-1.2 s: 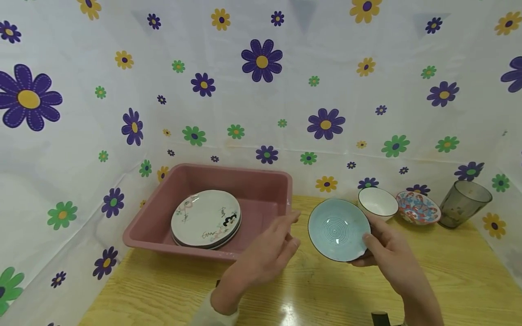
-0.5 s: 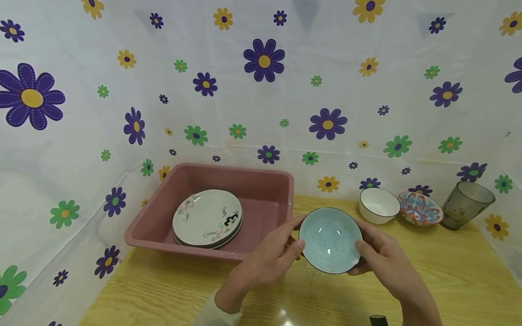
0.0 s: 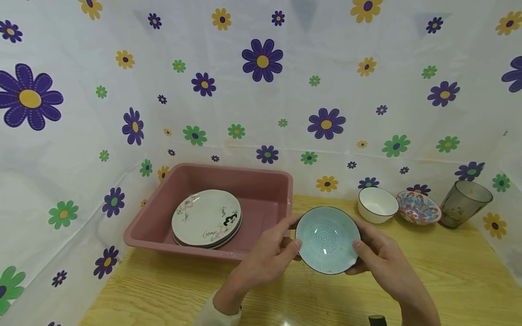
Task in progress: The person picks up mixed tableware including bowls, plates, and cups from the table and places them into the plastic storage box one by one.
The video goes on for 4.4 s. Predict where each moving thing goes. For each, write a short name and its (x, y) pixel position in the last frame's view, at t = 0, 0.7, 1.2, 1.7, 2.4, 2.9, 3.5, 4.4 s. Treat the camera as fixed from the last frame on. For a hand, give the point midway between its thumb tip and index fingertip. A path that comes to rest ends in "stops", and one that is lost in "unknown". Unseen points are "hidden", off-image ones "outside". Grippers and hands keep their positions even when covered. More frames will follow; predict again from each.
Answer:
light blue bowl: (328, 240) (309, 232) (291, 215) (278, 210) (273, 211) (268, 208) (262, 204) (259, 204)
left hand: (294, 224) (277, 215) (259, 202) (250, 198) (246, 198) (242, 197) (236, 195) (234, 195)
right hand: (334, 223) (317, 217) (301, 203) (290, 201) (284, 204) (281, 205) (276, 210) (272, 224)

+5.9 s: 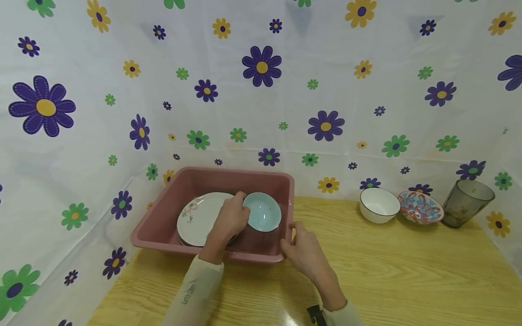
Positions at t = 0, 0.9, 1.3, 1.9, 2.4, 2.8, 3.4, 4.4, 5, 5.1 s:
light blue bowl: (262, 212) (259, 212) (265, 208) (267, 206) stops
left hand: (239, 199) (237, 198) (243, 196) (242, 192) (242, 193) (243, 193) (248, 199) (244, 186) (242, 179) (242, 177)

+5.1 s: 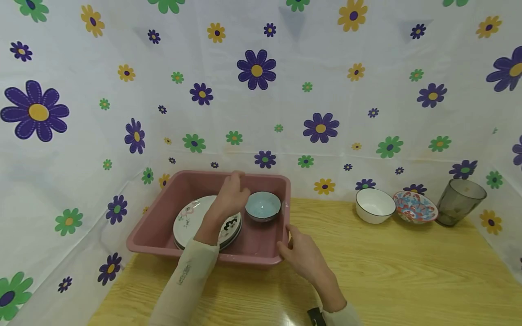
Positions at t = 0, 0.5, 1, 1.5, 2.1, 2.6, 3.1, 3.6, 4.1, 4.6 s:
left hand: (238, 179) (239, 182) (241, 190) (243, 193) (242, 194) (241, 194) (242, 195) stops
right hand: (273, 229) (273, 229) (274, 229) (274, 229) (284, 221) (312, 212) (349, 209) (373, 211) (375, 213) (366, 213)

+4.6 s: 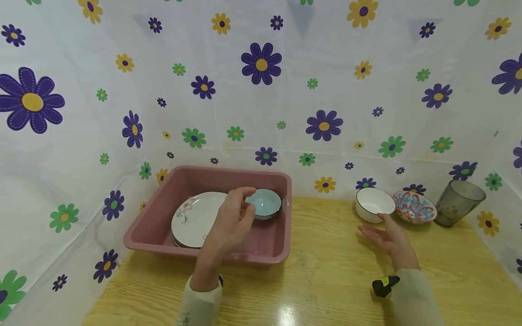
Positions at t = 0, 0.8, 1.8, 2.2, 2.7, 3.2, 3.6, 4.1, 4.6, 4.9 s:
white bowl with dark rim: (375, 205) (375, 205) (375, 202) (374, 204) (370, 209) (371, 206) (367, 201) (362, 197) (353, 196) (342, 197)
right hand: (366, 212) (365, 212) (363, 211) (362, 214) (361, 217) (363, 214) (361, 210) (353, 206) (345, 206) (336, 209)

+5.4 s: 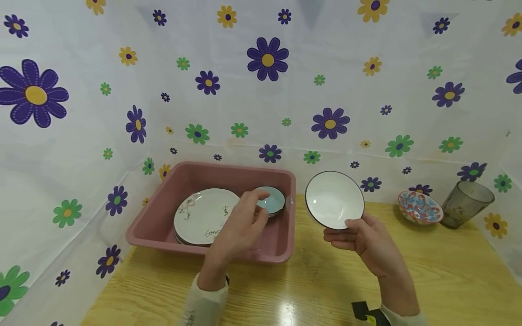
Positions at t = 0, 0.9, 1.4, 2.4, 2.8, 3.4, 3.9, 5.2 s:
white bowl with dark rim: (334, 200) (312, 217) (318, 221) (308, 216) (299, 214) (287, 208) (272, 190) (260, 170)
left hand: (261, 199) (278, 197) (287, 201) (276, 198) (270, 197) (260, 195) (248, 181) (239, 166)
right hand: (329, 212) (313, 218) (319, 219) (313, 212) (308, 209) (298, 207) (286, 215) (279, 233)

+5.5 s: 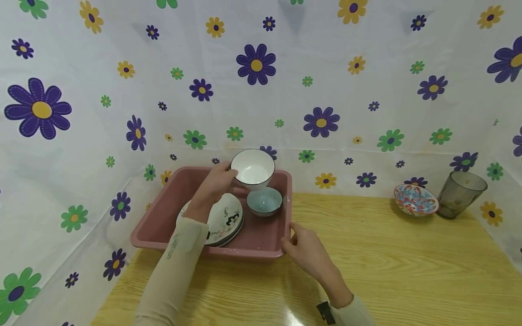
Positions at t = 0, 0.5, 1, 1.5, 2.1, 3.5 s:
white bowl with dark rim: (253, 169) (256, 171) (261, 182) (263, 190) (265, 193) (264, 196)
left hand: (233, 167) (236, 172) (242, 182) (241, 190) (243, 191) (241, 195)

